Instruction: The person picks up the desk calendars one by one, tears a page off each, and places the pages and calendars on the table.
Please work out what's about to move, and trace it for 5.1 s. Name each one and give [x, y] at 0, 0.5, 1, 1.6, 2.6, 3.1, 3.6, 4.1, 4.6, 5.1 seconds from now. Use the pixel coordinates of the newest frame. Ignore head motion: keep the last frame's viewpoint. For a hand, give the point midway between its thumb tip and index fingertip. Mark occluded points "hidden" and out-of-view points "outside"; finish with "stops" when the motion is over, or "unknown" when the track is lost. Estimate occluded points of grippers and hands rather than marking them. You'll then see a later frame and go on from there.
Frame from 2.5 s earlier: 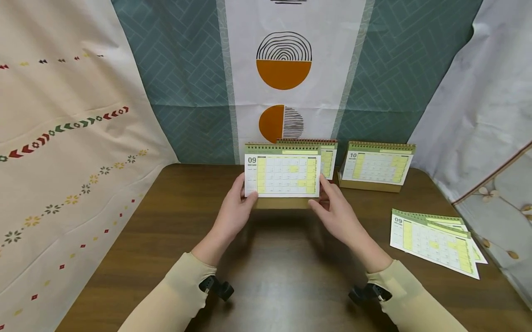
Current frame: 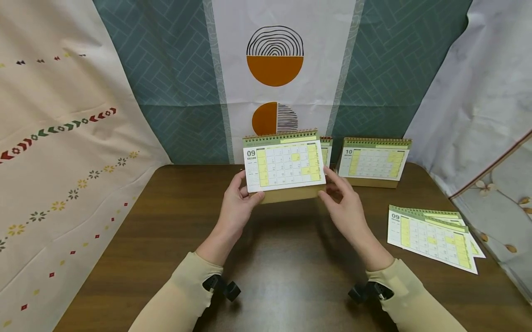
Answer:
desk calendar with tan base: [284, 166] [286, 167] [287, 167] [288, 167] [289, 170] [289, 171] [290, 172] stops
left hand: [256, 182] [258, 182] [259, 184] [259, 183] [261, 185] [263, 186] [263, 187] stops

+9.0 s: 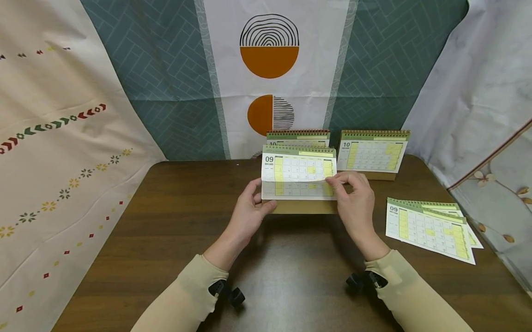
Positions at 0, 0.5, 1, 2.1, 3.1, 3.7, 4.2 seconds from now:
September calendar page: [299, 166] [302, 159] [294, 164] [295, 166] [295, 166] [291, 153] [303, 147]
right hand: [328, 181] [335, 174] [321, 180] [319, 184] [305, 182] [300, 164] [314, 150]

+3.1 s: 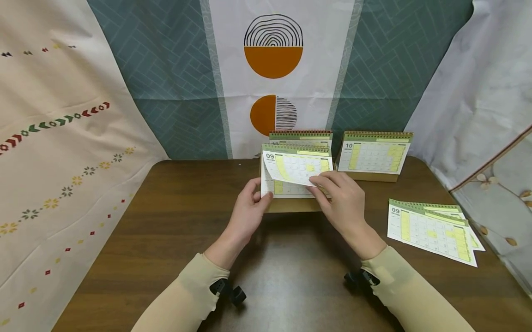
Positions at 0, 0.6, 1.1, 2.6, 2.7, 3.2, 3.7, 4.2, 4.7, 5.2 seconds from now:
desk calendar with tan base: [297, 179] [295, 178] [297, 179] [306, 182] [306, 182] [311, 181] [296, 183] [298, 182] [299, 181] [295, 178]
September calendar page: [298, 166] [292, 153] [304, 148] [375, 120] [384, 119] [388, 120] [411, 134] [435, 148] [429, 177] [418, 207]
left hand: [269, 188] [270, 186] [271, 188] [272, 194] [272, 194] [277, 195] [265, 195] [265, 194] [265, 193] [262, 191]
right hand: [308, 183] [303, 165] [317, 151] [389, 95] [397, 95] [406, 100] unknown

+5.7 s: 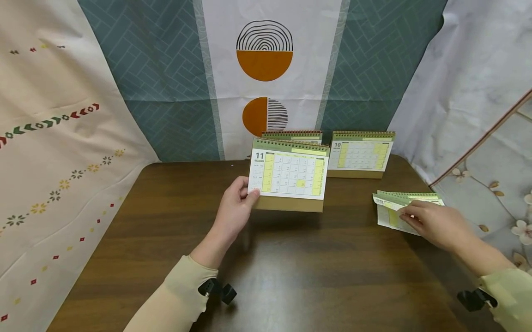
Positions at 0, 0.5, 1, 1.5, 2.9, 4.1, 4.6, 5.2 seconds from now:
desk calendar with tan base: [288, 174] [288, 174] [287, 173] [287, 174] [271, 182] [239, 188] [230, 186] [226, 178]
September calendar page: [406, 205] [409, 209] [413, 213] [414, 216] [412, 224] stops
left hand: [256, 188] [256, 188] [255, 187] [255, 189] [240, 198] [211, 203] [202, 201] [196, 192]
right hand: [400, 218] [395, 227] [393, 230] [377, 211] [294, 193] [264, 194] [256, 193] [254, 187]

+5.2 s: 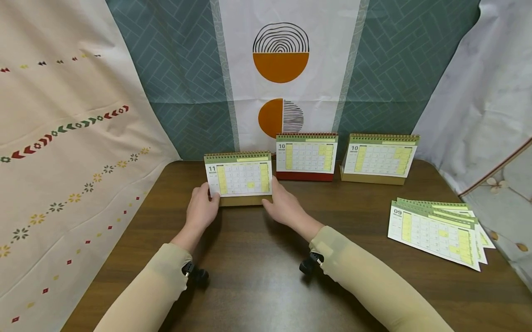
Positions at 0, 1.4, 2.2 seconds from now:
desk calendar with tan base: [239, 178] [239, 168] [240, 164]
left hand: [211, 190] [211, 178] [215, 175]
right hand: [266, 187] [265, 176] [264, 175]

